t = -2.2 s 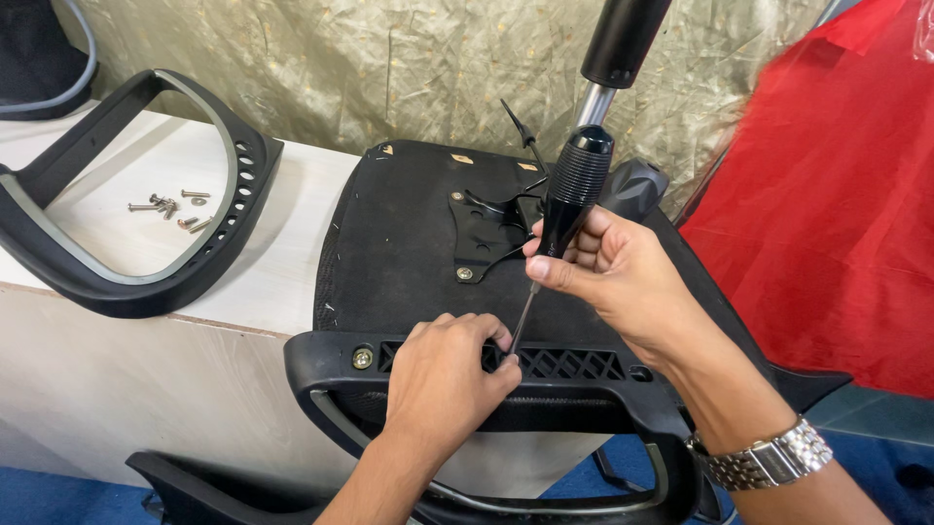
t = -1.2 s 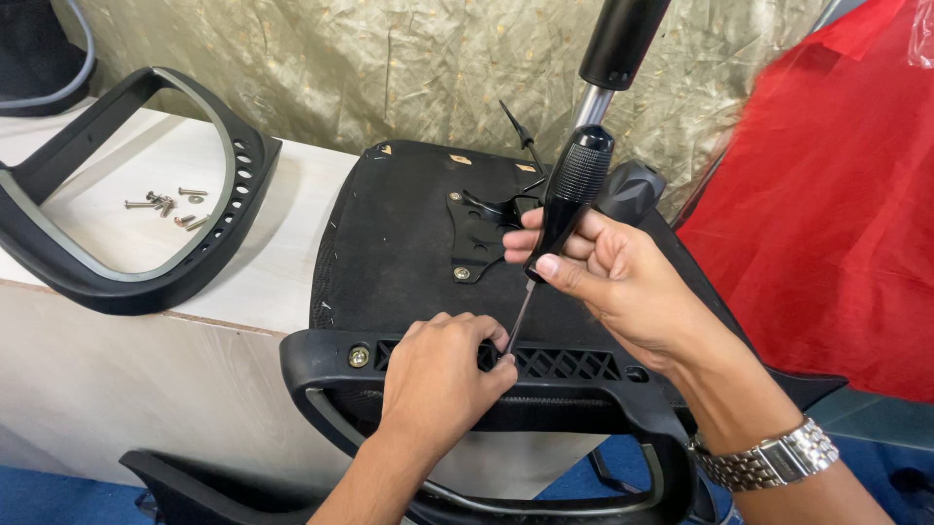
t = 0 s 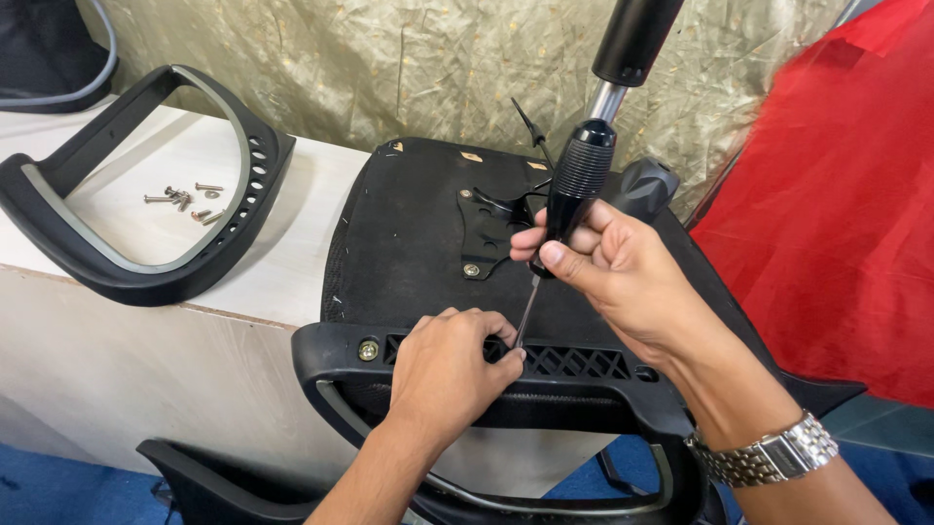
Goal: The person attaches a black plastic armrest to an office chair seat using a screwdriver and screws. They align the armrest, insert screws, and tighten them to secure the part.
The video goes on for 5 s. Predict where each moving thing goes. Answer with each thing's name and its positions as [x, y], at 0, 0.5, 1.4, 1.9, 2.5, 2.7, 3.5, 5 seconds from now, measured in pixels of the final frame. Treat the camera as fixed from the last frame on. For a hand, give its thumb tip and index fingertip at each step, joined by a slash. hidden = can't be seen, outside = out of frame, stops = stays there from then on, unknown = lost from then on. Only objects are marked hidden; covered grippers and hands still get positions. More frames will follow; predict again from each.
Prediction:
black-handled screwdriver: [563, 214] [573, 219] [581, 221] [554, 217] [564, 222] [564, 220] [583, 230] [501, 278]
left hand: [519, 360]/[507, 347] [519, 370]/[509, 346] [522, 358]/[512, 345] [520, 359]/[508, 344] [520, 367]/[512, 344] [516, 354]/[511, 347] [495, 348]/[514, 343] [511, 387]/[518, 374]
right hand: [540, 248]/[533, 217] [542, 266]/[545, 235] [554, 259]/[553, 230] [533, 267]/[521, 230] [533, 282]/[532, 245] [539, 274]/[526, 237] [548, 286]/[551, 247] [495, 299]/[485, 265]

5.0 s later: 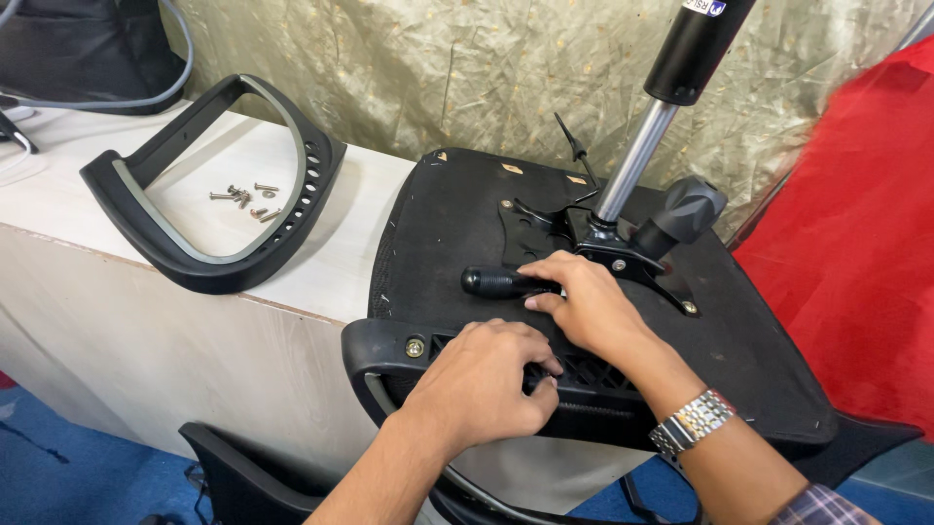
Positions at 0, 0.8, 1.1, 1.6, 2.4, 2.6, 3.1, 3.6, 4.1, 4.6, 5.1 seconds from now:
long metal screw: [270, 216] hidden hidden hidden [618, 296] [705, 337] [704, 380] [720, 374] [700, 381] [691, 389] [714, 369]
left hand: [545, 390]/[551, 378] [288, 221]/[288, 225] [278, 215]/[272, 210] [289, 191]/[286, 193] [619, 309]/[618, 295] [686, 420]/[639, 344] [698, 476]/[631, 366] [700, 464]/[633, 361] [686, 475]/[630, 364] [685, 475]/[634, 362] [635, 435]/[624, 355]
right hand: [529, 305]/[521, 271] [471, 289]/[475, 284] [470, 296]/[476, 288] [471, 293]/[478, 288] [639, 301]/[618, 301] [724, 329]/[702, 330] [693, 365]/[683, 370] [706, 358]/[700, 365] [694, 378]/[683, 376] [676, 401]/[674, 401] [721, 359]/[707, 372]

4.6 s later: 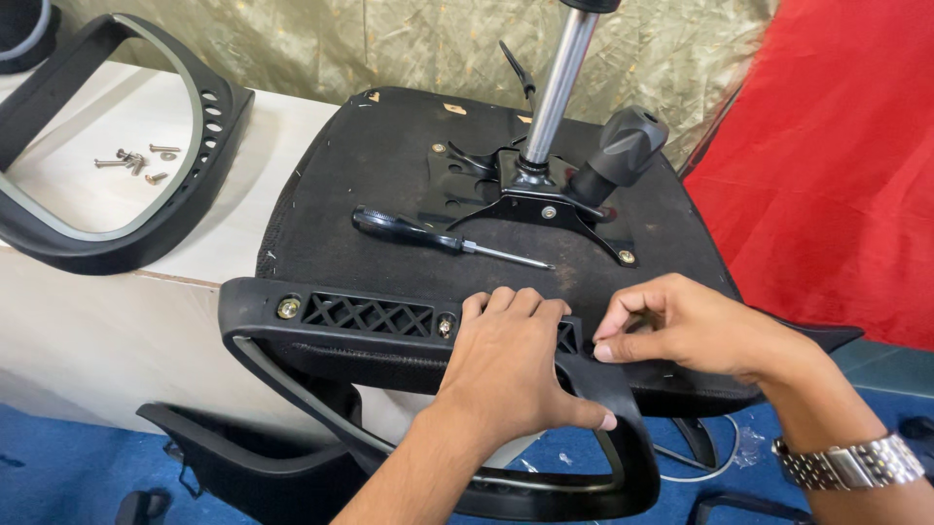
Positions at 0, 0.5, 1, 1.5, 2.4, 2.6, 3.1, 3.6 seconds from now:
long metal screw: [593, 347] [630, 319] [628, 324] [642, 326] [636, 333] [633, 332] [608, 313] [597, 339]
left hand: [603, 434]/[558, 317] [558, 395]/[547, 311] [550, 381]/[540, 334] [558, 388]/[546, 316] [550, 381]/[536, 313] [550, 381]/[531, 321] [552, 381]/[535, 317] [555, 377]/[541, 305]
right hand: [602, 355]/[602, 354] [650, 307]/[638, 320] [647, 303]/[635, 319] [651, 299]/[643, 311] [642, 303]/[635, 321] [641, 303]/[634, 319] [629, 293]/[616, 306] [610, 342]/[605, 337]

